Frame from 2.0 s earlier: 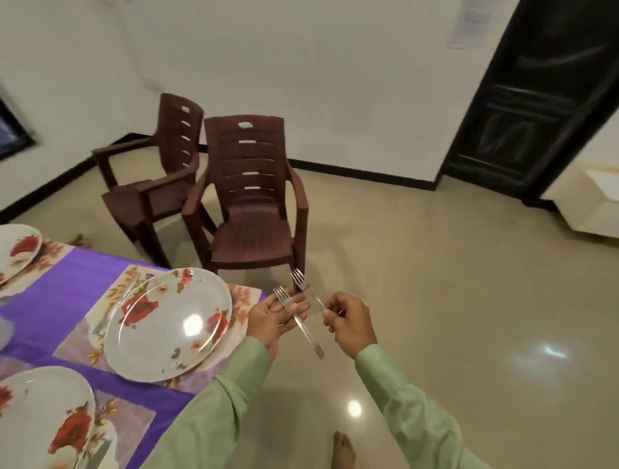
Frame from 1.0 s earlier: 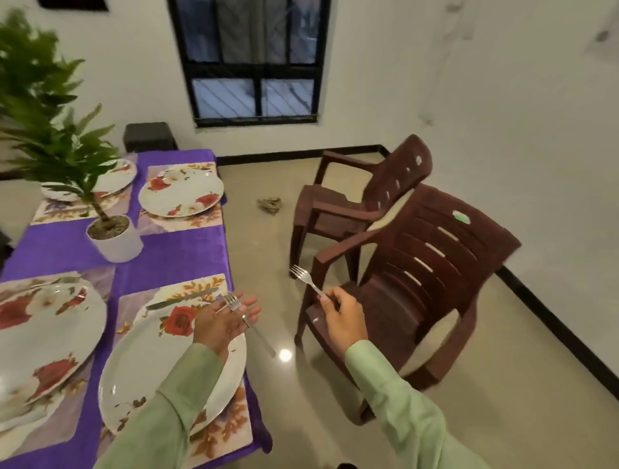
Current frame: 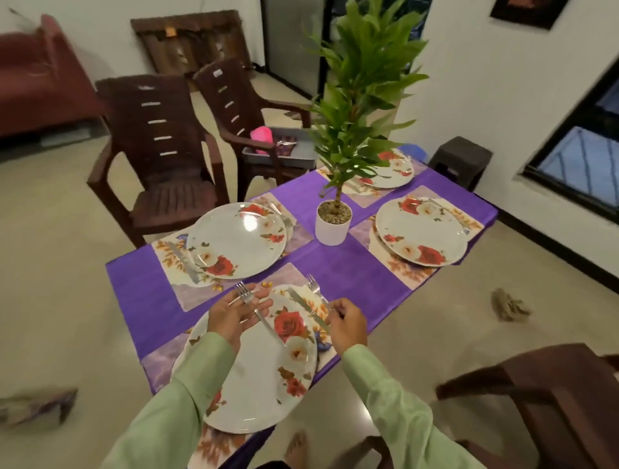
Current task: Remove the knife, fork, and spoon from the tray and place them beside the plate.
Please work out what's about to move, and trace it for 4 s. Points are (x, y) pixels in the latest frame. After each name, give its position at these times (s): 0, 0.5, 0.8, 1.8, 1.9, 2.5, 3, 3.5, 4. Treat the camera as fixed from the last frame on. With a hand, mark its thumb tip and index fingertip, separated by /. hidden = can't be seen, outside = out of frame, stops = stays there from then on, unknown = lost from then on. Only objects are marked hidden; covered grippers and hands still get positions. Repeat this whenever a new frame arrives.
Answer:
steel fork: (320, 295) (258, 316) (208, 382) (179, 404) (178, 405) (182, 407) stops
steel fork: (259, 313) (206, 361) (156, 431) outside outside (271, 298) (371, 233) (395, 247) (385, 249)
left hand: (258, 305)/(257, 291) (195, 344)/(189, 334) (143, 418)/(131, 405) outside outside (267, 282)/(257, 271) (353, 223)/(347, 221) (367, 233)/(362, 231) (383, 231)/(377, 228)
right hand: (332, 314)/(328, 313) (269, 330)/(264, 328) (217, 390)/(211, 390) (194, 448)/(185, 414) (196, 438)/(182, 416) (287, 306)/(290, 307) (377, 241)/(375, 234) (406, 261)/(401, 256) (401, 268)/(391, 257)

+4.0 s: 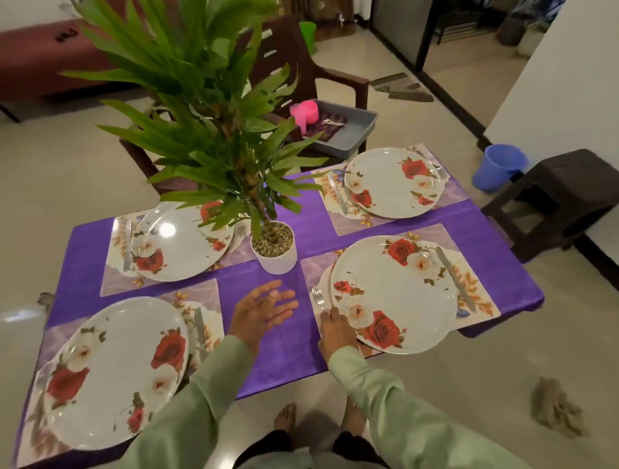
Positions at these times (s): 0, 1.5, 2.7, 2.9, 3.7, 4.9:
left hand: (276, 294)/(280, 285) (536, 209)/(534, 205) (513, 78)/(512, 74) (482, 62)/(482, 56) (350, 82)/(349, 79) (328, 107)/(323, 107)
right hand: (327, 335)/(327, 313) (578, 232)/(573, 219) (538, 69)/(529, 61) (502, 50)/(493, 43) (360, 80)/(357, 79) (331, 117)/(331, 118)

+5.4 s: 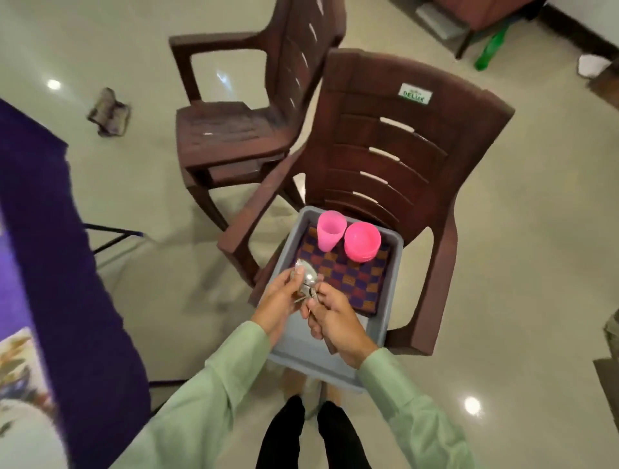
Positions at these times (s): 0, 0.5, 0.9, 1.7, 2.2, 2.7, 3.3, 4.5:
steel spoon: (310, 287) (201, 301) (27, 378) outside outside outside outside outside
left hand: (304, 271)/(313, 277) (185, 289)/(194, 277) (0, 372)/(4, 344) outside outside outside outside outside
right hand: (311, 301)/(300, 297) (231, 319)/(226, 330) (61, 378)/(66, 385) outside outside outside outside outside

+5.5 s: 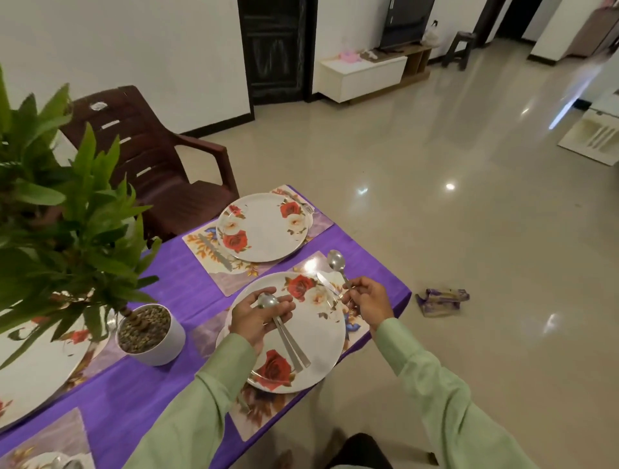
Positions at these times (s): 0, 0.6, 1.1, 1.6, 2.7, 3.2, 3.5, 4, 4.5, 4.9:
steel spoon: (341, 271) (346, 282) (336, 283) stops
steel spoon: hidden hidden hidden hidden (381, 162) (315, 121) (278, 115) (221, 116) (165, 150) (167, 213)
steel spoon: (282, 327) (322, 298) (309, 298) (340, 268) (381, 160) (327, 145) (289, 142) (250, 141) (211, 161) (213, 189)
left hand: (290, 308)/(278, 294) (325, 280)/(308, 272) (311, 279)/(295, 272) (340, 249)/(324, 245) (369, 148)/(367, 150) (310, 137)/(308, 136) (280, 137)/(276, 138) (237, 139)/(233, 140) (200, 163)/(195, 164) (213, 195)/(207, 200)
right hand: (356, 296)/(347, 292) (359, 293)/(352, 291) (353, 291)/(349, 291) (361, 256)/(359, 251) (387, 158)/(389, 158) (326, 123)/(329, 126) (286, 118)/(291, 117) (229, 118)/(232, 118) (171, 149)/(174, 150) (169, 208)/(170, 211)

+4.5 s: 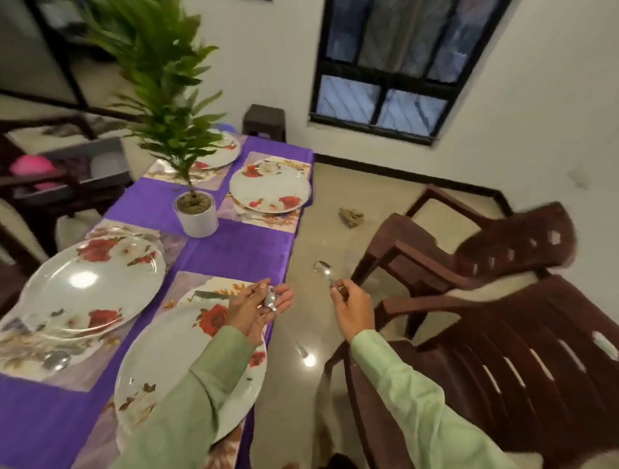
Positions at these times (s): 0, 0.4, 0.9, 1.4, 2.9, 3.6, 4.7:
steel spoon: (328, 275) (266, 252) (230, 276) (219, 284) (226, 272) stops
steel spoon: (279, 317) (236, 291) (217, 298) (217, 303) (271, 152) (284, 134) (278, 153)
left hand: (266, 287)/(273, 284) (211, 268)/(216, 264) (183, 282)/(187, 276) (181, 291)/(183, 288) (260, 140)/(260, 142) (265, 133)/(263, 133) (269, 139)/(264, 143)
right hand: (334, 288)/(332, 292) (276, 262)/(273, 262) (245, 283)/(239, 279) (237, 287)/(229, 283) (277, 157)/(274, 158) (290, 136)/(290, 139) (286, 156)/(281, 156)

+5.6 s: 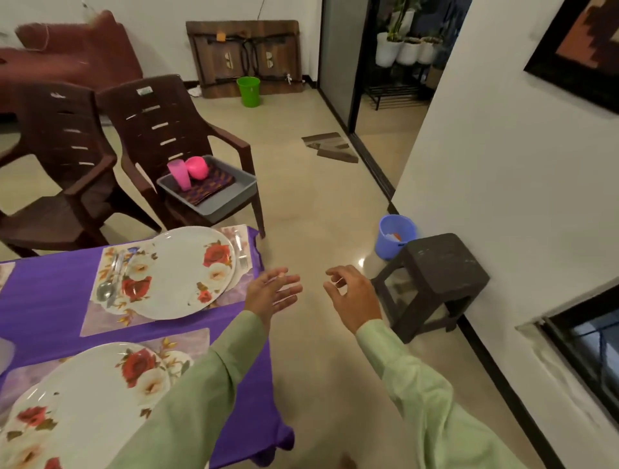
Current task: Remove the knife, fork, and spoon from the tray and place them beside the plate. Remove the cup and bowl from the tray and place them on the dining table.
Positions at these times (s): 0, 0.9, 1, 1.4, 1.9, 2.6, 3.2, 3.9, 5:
stack of pink cups: (180, 174) (180, 174) (180, 174) (180, 174) (180, 174) (179, 170) (158, 107) (108, 140) (108, 236)
pink plastic cup: hidden hidden hidden hidden hidden hidden hidden (76, 111) (41, 274)
left hand: (286, 277)/(289, 272) (256, 165)/(256, 161) (245, 163)/(245, 158) (215, 142)/(208, 140) (189, 151)/(176, 152) (190, 163)/(172, 164) (171, 99)/(141, 92) (119, 121)/(75, 127) (80, 206)/(80, 242)
right hand: (326, 284)/(327, 276) (300, 161)/(298, 156) (287, 153)/(285, 149) (246, 127)/(242, 123) (206, 127)/(202, 123) (195, 145)/(191, 139) (153, 82)/(149, 88) (86, 104)/(97, 106) (45, 262)/(55, 268)

